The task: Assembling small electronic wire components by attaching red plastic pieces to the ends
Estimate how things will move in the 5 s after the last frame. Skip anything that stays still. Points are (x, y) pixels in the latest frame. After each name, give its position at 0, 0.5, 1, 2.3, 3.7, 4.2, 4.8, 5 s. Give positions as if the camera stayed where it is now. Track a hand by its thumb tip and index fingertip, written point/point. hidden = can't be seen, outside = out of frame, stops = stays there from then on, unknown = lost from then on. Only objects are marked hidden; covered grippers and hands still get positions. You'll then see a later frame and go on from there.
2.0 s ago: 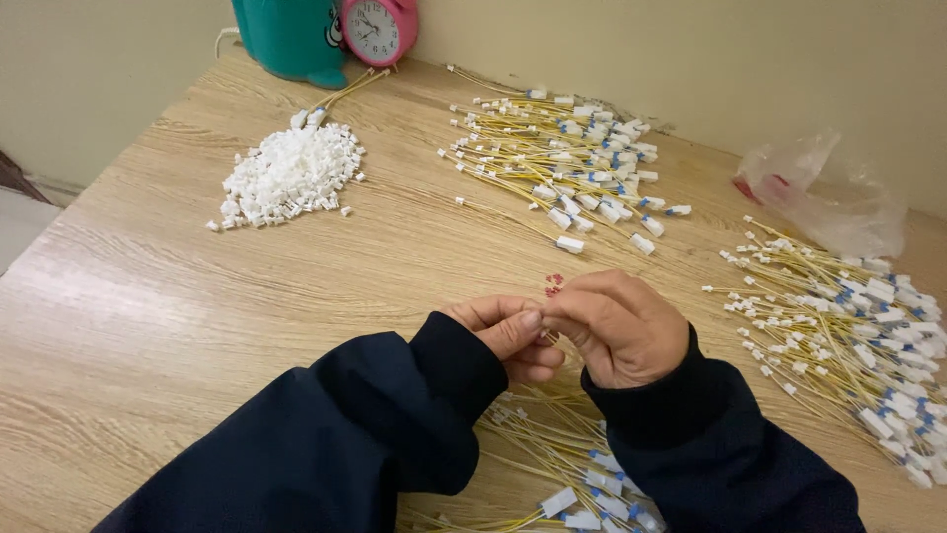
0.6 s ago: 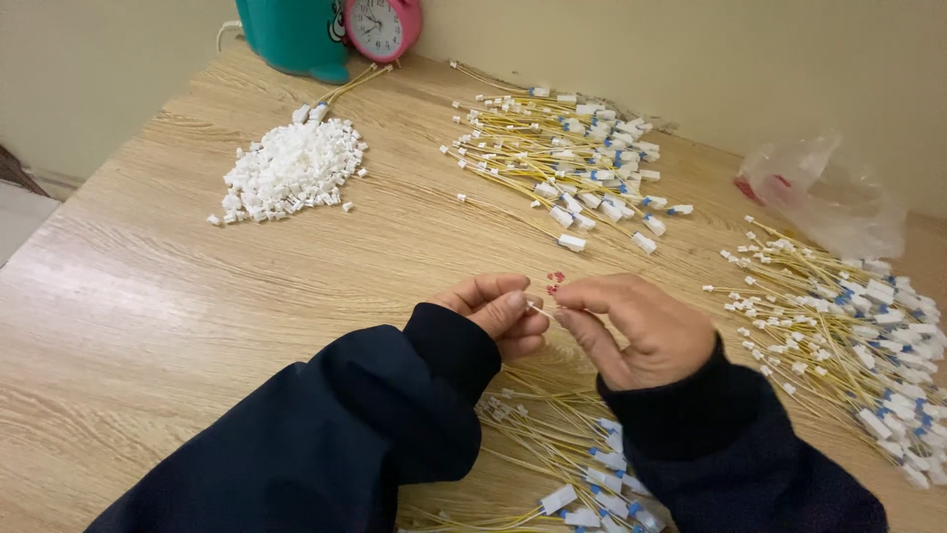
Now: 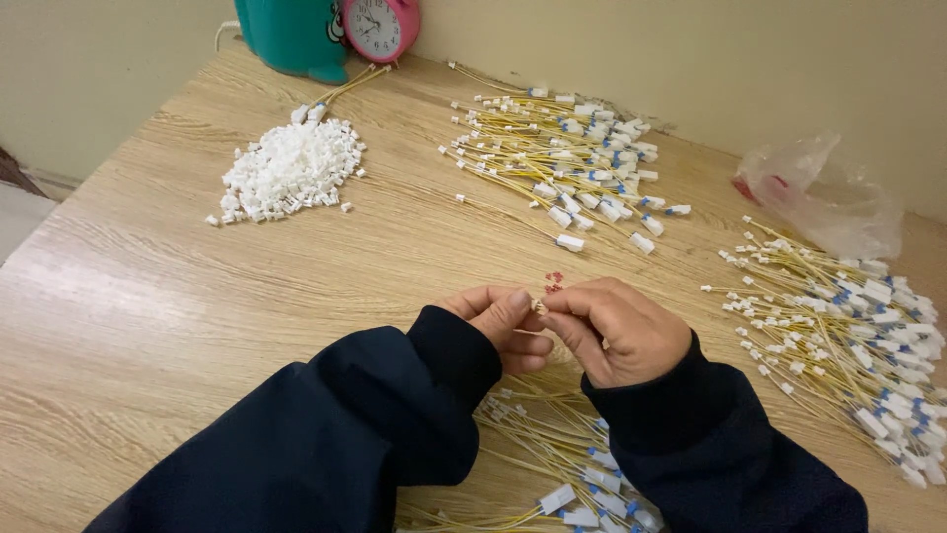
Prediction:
yellow wire with white connectors: (574, 335) (572, 338) (572, 341) (574, 343) (579, 342) (578, 378) stops
yellow wire with white connectors: (521, 219) (521, 219) (521, 219) (521, 219) (521, 219) (521, 219) (540, 206) (543, 277)
left hand: (526, 297)/(530, 308) (531, 297)/(531, 316) (526, 296)/(533, 315) (532, 303)/(538, 316) (531, 300)/(532, 313) (521, 367)/(513, 359) (470, 270)/(450, 226) (477, 249)/(454, 216)
right hand: (548, 311)/(542, 304) (550, 310)/(544, 303) (541, 317)/(536, 308) (547, 318)/(542, 312) (561, 319)/(556, 302) (610, 282)/(607, 274) (590, 245)/(588, 236) (626, 303)/(612, 297)

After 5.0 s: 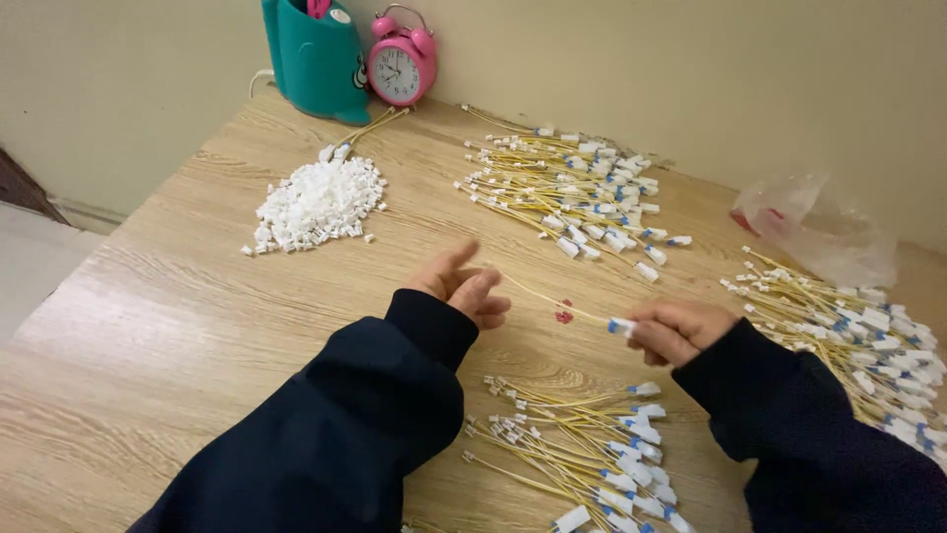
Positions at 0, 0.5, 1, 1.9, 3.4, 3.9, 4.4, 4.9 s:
yellow wire with white connectors: (555, 302) (582, 330) (590, 329) (577, 371) (576, 367) (579, 356) stops
small red plastic piece: hidden hidden hidden (561, 308) hidden hidden hidden (537, 327)
left hand: (492, 277)/(470, 245) (491, 283)/(503, 276) (507, 303)/(513, 291) (524, 352)/(529, 341) (525, 345)/(532, 332) (534, 335)/(533, 336) (533, 329)/(532, 339) (527, 325)/(526, 329)
right hand: (633, 328)/(619, 323) (668, 348)/(653, 357) (671, 366)/(659, 348) (559, 299)/(561, 299) (554, 301)/(550, 307) (544, 326)/(544, 330) (547, 323)/(546, 327) (537, 326)/(532, 322)

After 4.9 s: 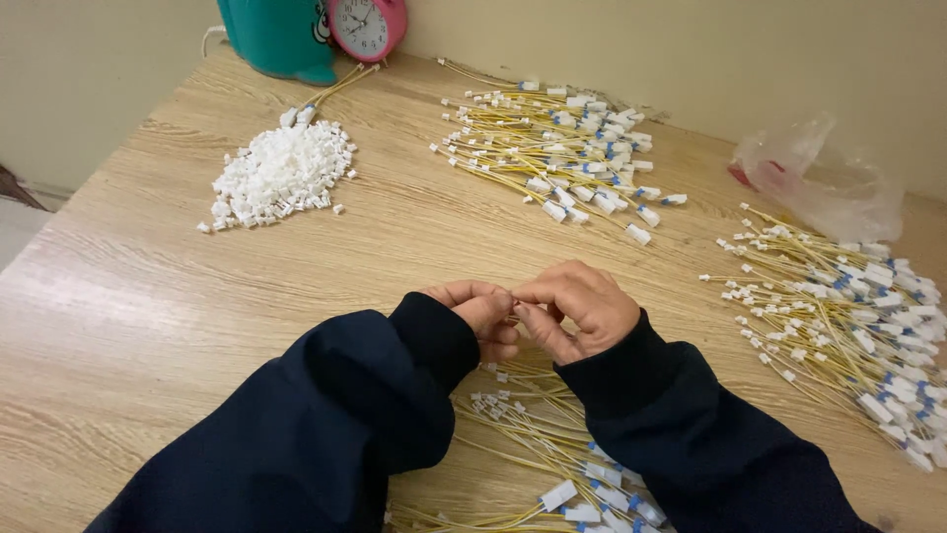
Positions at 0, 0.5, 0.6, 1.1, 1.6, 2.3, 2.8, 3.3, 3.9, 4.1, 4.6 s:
right hand: (517, 301)/(511, 297) (519, 303)/(517, 290) (519, 304)/(514, 295) (513, 307)/(512, 302) (528, 297)/(525, 287) (527, 303)/(524, 295) (529, 302)/(528, 300) (527, 307)/(528, 306) stops

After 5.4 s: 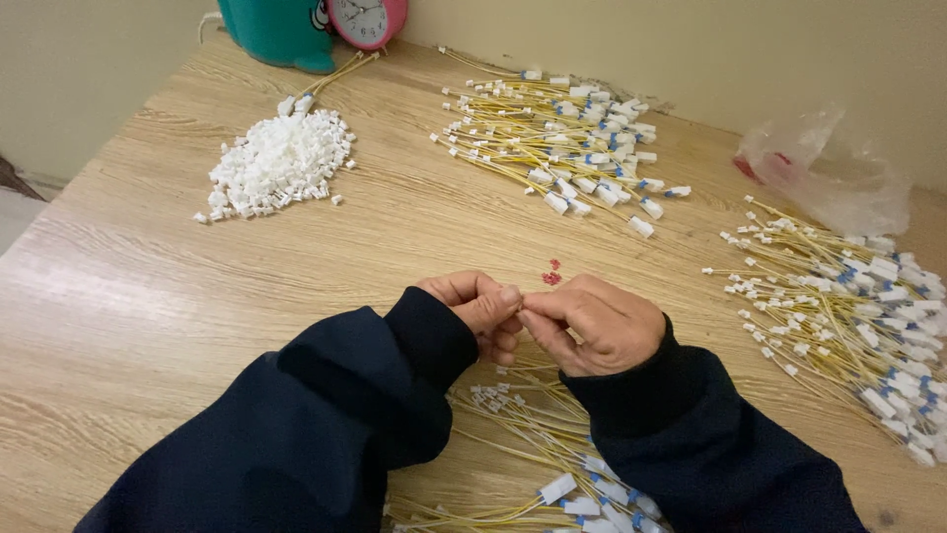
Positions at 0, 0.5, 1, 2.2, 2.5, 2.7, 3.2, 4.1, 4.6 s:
yellow wire with white connectors: (571, 327) (572, 315) (574, 318) (578, 313) (576, 314) (576, 318) (580, 324) (589, 338) (588, 338)
small red plastic piece: (524, 300) (524, 300) (527, 303) (530, 298) (528, 301) (527, 305) hidden hidden (535, 317)
left hand: (521, 293)/(511, 310) (517, 286)/(513, 309) (521, 290)/(515, 310) (518, 287)/(520, 305) (518, 287)/(518, 306) (521, 288)/(518, 309) (526, 293)/(519, 312) (529, 307)/(520, 325) (530, 307)/(527, 321)
right hand: (527, 308)/(520, 304) (522, 304)/(523, 292) (532, 304)/(528, 294) (535, 302)/(536, 290) (531, 304)/(532, 292) (533, 313)/(526, 296) (536, 310)/(530, 298) (538, 324)/(537, 314) (545, 321)/(539, 306)

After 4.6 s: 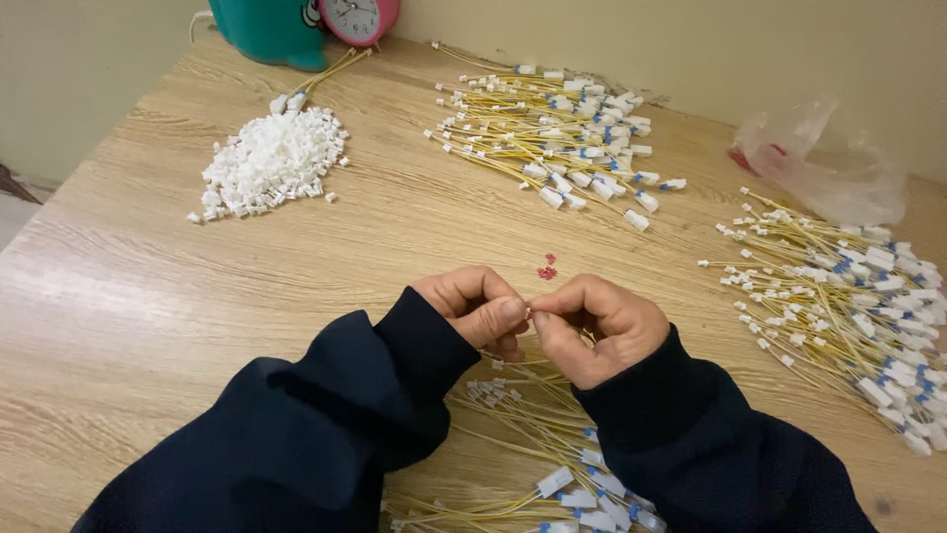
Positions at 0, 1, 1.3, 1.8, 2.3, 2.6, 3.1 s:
yellow wire with white connectors: (583, 333) (572, 334) (565, 340) (563, 374) stops
yellow wire with white connectors: (589, 194) (589, 194) (589, 194) (590, 196) (597, 180) (623, 176) (642, 200)
tangled yellow wires with white connectors: (511, 172) (511, 172) (511, 172) (511, 172) (511, 172) (522, 184) (565, 224)
left hand: (525, 302)/(522, 317) (522, 300)/(518, 315) (520, 302)/(515, 318) (516, 347)/(515, 350) (517, 333)/(507, 346) (498, 307)/(505, 296) (489, 294)/(495, 291)
right hand: (540, 317)/(534, 302) (531, 308)/(533, 290) (585, 282)/(581, 267) (627, 221)/(637, 207) (650, 206)/(661, 197) (683, 198)/(699, 181) (697, 221)/(697, 201)

